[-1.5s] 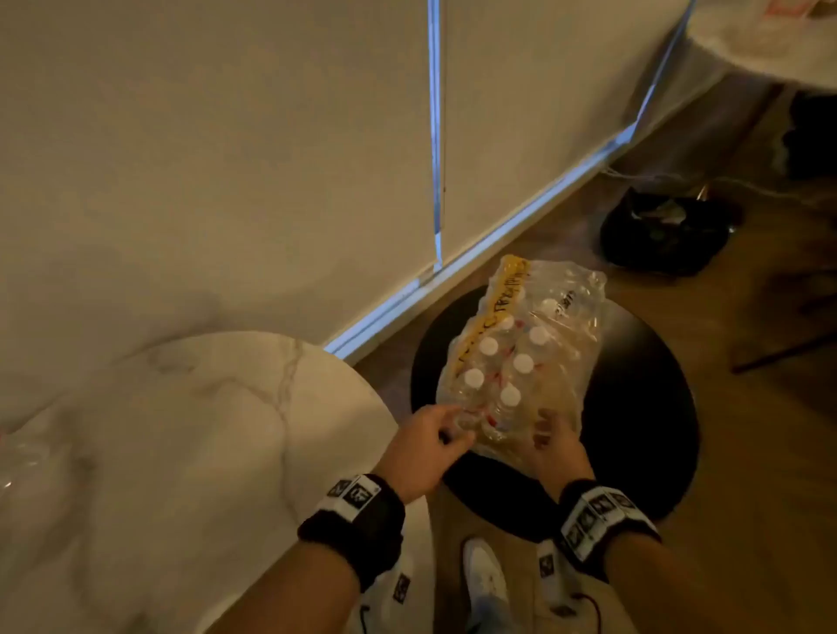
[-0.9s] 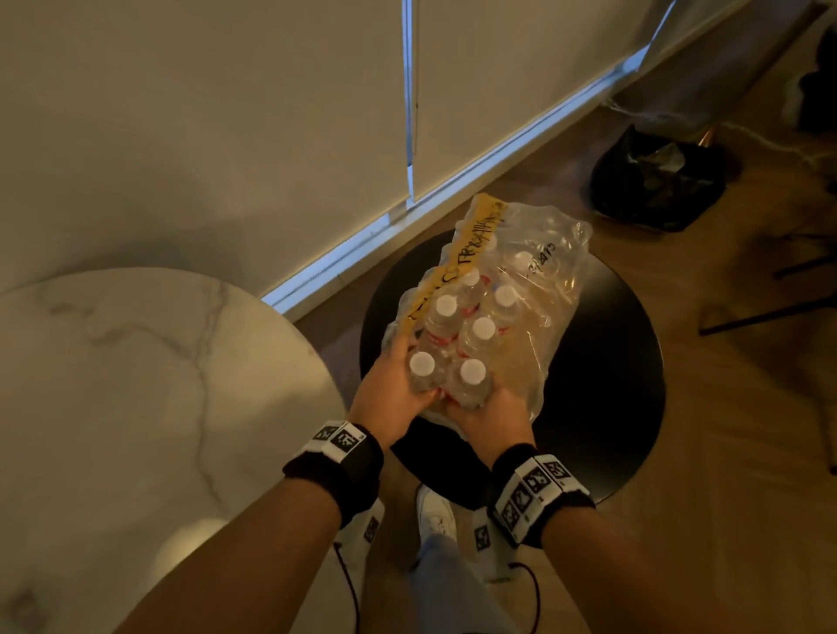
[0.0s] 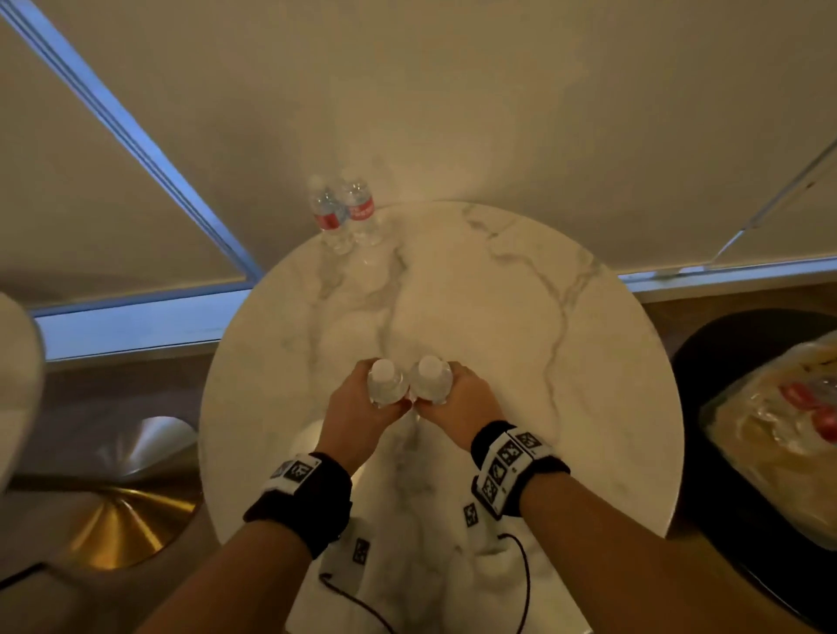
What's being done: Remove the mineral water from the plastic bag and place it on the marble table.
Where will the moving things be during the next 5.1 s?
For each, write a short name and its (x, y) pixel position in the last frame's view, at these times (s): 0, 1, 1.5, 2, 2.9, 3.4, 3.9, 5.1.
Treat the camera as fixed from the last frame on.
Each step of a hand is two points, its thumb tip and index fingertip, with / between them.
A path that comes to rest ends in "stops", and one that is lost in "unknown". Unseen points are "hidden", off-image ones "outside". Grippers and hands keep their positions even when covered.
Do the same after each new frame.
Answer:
small water bottle with red label: (827, 384) (827, 384) (830, 390) (760, 412) (355, 455) (374, 452) stops
small water bottle with red label: outside outside outside (807, 451) (416, 439) (408, 437) stops
small water bottle with red label: (820, 378) (820, 378) (820, 378) (820, 378) (820, 378) (820, 378) (804, 388) (512, 529)
small water bottle with red label: outside outside outside outside outside outside outside (572, 518)
left hand: (415, 399)/(391, 367) (789, 419)/(775, 416) outside (788, 453)/(763, 396) (391, 482)/(368, 447) (606, 464)/(581, 490) outside (558, 570)/(532, 519)
right hand: (415, 406)/(434, 377) (808, 448)/(831, 456) (823, 425)/(830, 431) (757, 451)/(768, 439) (394, 482)/(424, 436) (729, 474)/(727, 492) outside (561, 561)/(571, 502)

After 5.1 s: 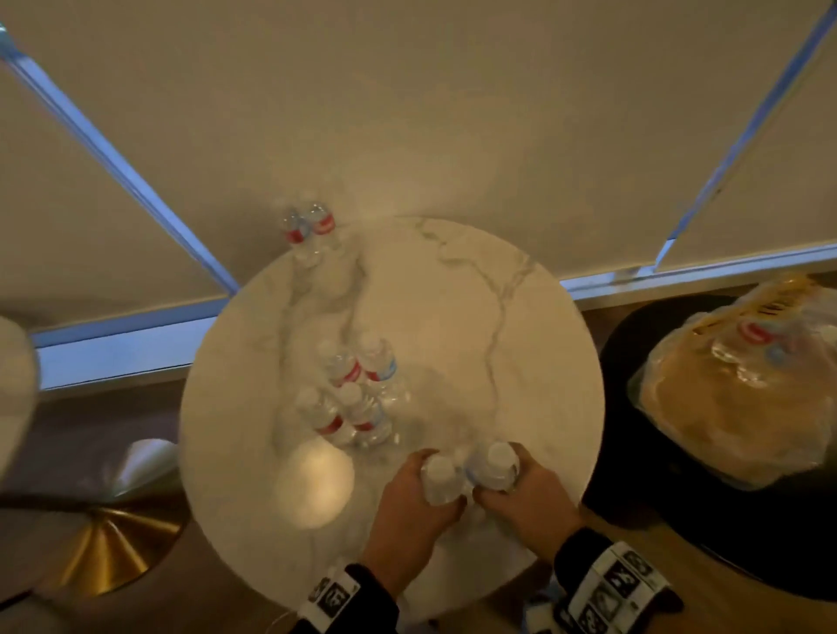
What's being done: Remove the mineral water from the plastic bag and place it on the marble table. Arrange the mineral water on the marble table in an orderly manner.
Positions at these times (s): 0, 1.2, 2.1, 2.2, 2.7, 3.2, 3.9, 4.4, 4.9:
small water bottle with red label: (442, 478) (323, 460) stops
small water bottle with red label: (493, 467) (371, 452) stops
small water bottle with red label: (745, 337) (745, 337) (740, 360) (740, 362) (737, 376) (725, 422) (400, 508) (374, 506) (372, 503)
small water bottle with red label: (772, 357) (772, 357) (720, 403) (723, 414) (810, 424) (831, 411) (447, 484) (426, 480) (417, 485)
left hand: (469, 499)/(450, 460) (532, 460)/(511, 477) (731, 347)/(726, 350) (737, 341)/(731, 351) (774, 365)/(763, 350) (760, 437)/(756, 400) (425, 525)/(398, 485) (371, 538)/(350, 491) (308, 348)/(306, 331)
right hand: (472, 491)/(482, 444) (605, 430)/(612, 441) (737, 373)/(743, 372) (735, 393)/(737, 388) (818, 410)/(827, 386) (821, 413)/(836, 379) (424, 520)/(434, 468) (440, 503)/(439, 457) (345, 359)/(369, 335)

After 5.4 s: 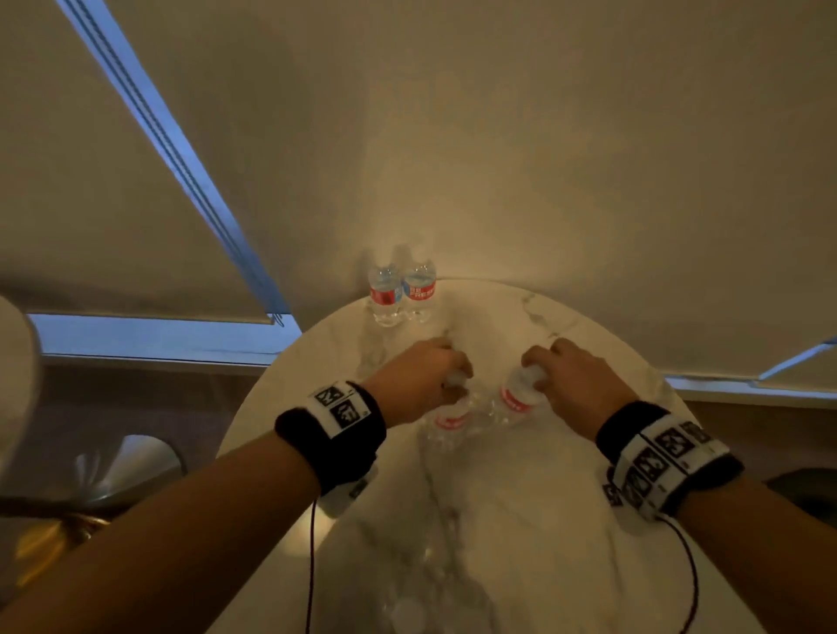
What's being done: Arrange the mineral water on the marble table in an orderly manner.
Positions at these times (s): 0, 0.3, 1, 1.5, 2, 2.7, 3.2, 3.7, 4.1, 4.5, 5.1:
small water bottle with red label: (451, 412) (465, 306) (454, 284) stops
small water bottle with red label: (518, 396) (501, 307) (487, 286) stops
small water bottle with red label: (409, 595) (409, 595) (409, 595) (409, 595) (408, 463) (386, 317) (382, 310) stops
small water bottle with red label: (464, 594) (464, 594) (464, 594) (464, 594) (462, 460) (420, 311) stops
small water bottle with red label: outside outside outside outside outside outside outside outside (448, 510) (467, 346) (452, 321)
small water bottle with red label: outside outside outside outside outside outside outside outside (505, 507) (504, 342) (487, 321)
left hand: (465, 393)/(469, 371) (476, 285)/(478, 270) (461, 274)/(454, 244) (414, 570)/(414, 550) (411, 455)/(413, 430) (394, 294)/(386, 280) (388, 361)/(378, 336) outside (465, 513)/(460, 478) (481, 331)/(483, 310) (464, 303)/(459, 277)
right hand: (539, 383)/(526, 366) (520, 289)/(503, 272) (502, 292)/(494, 251) outside/(458, 593) (461, 456)/(458, 433) (424, 293)/(409, 280) (461, 417)/(449, 382) outside (511, 524)/(508, 487) (510, 327)/(505, 312) (486, 303)/(487, 280)

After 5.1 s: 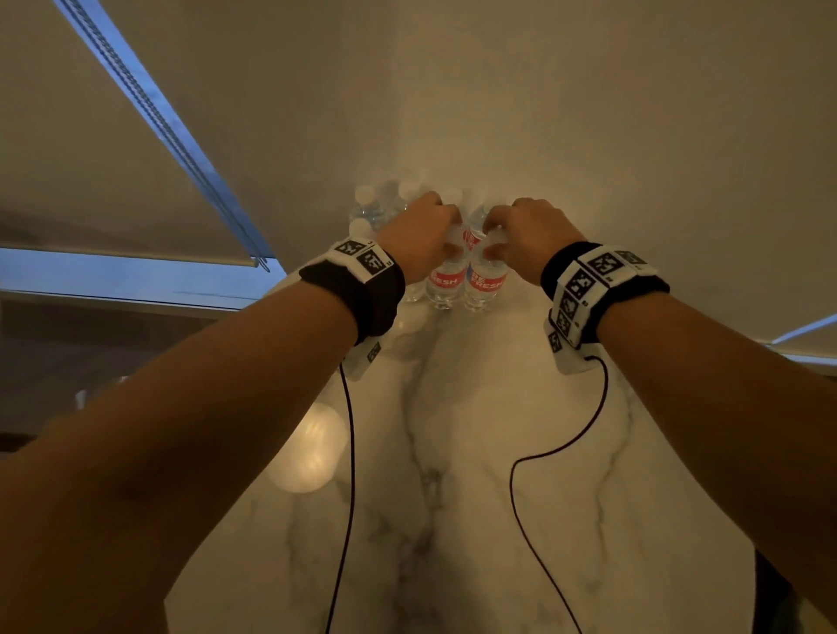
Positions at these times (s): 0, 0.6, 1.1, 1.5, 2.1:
small water bottle with red label: outside outside outside (498, 509) (534, 297)
small water bottle with red label: outside outside outside (552, 523) (548, 231)
left hand: (460, 252)/(456, 220) (447, 593)/(453, 562) outside (523, 569)/(523, 525) (560, 283)/(558, 267)
right hand: (485, 253)/(488, 225) outside/(534, 602) outside (576, 561)/(568, 520) (546, 226)/(552, 209)

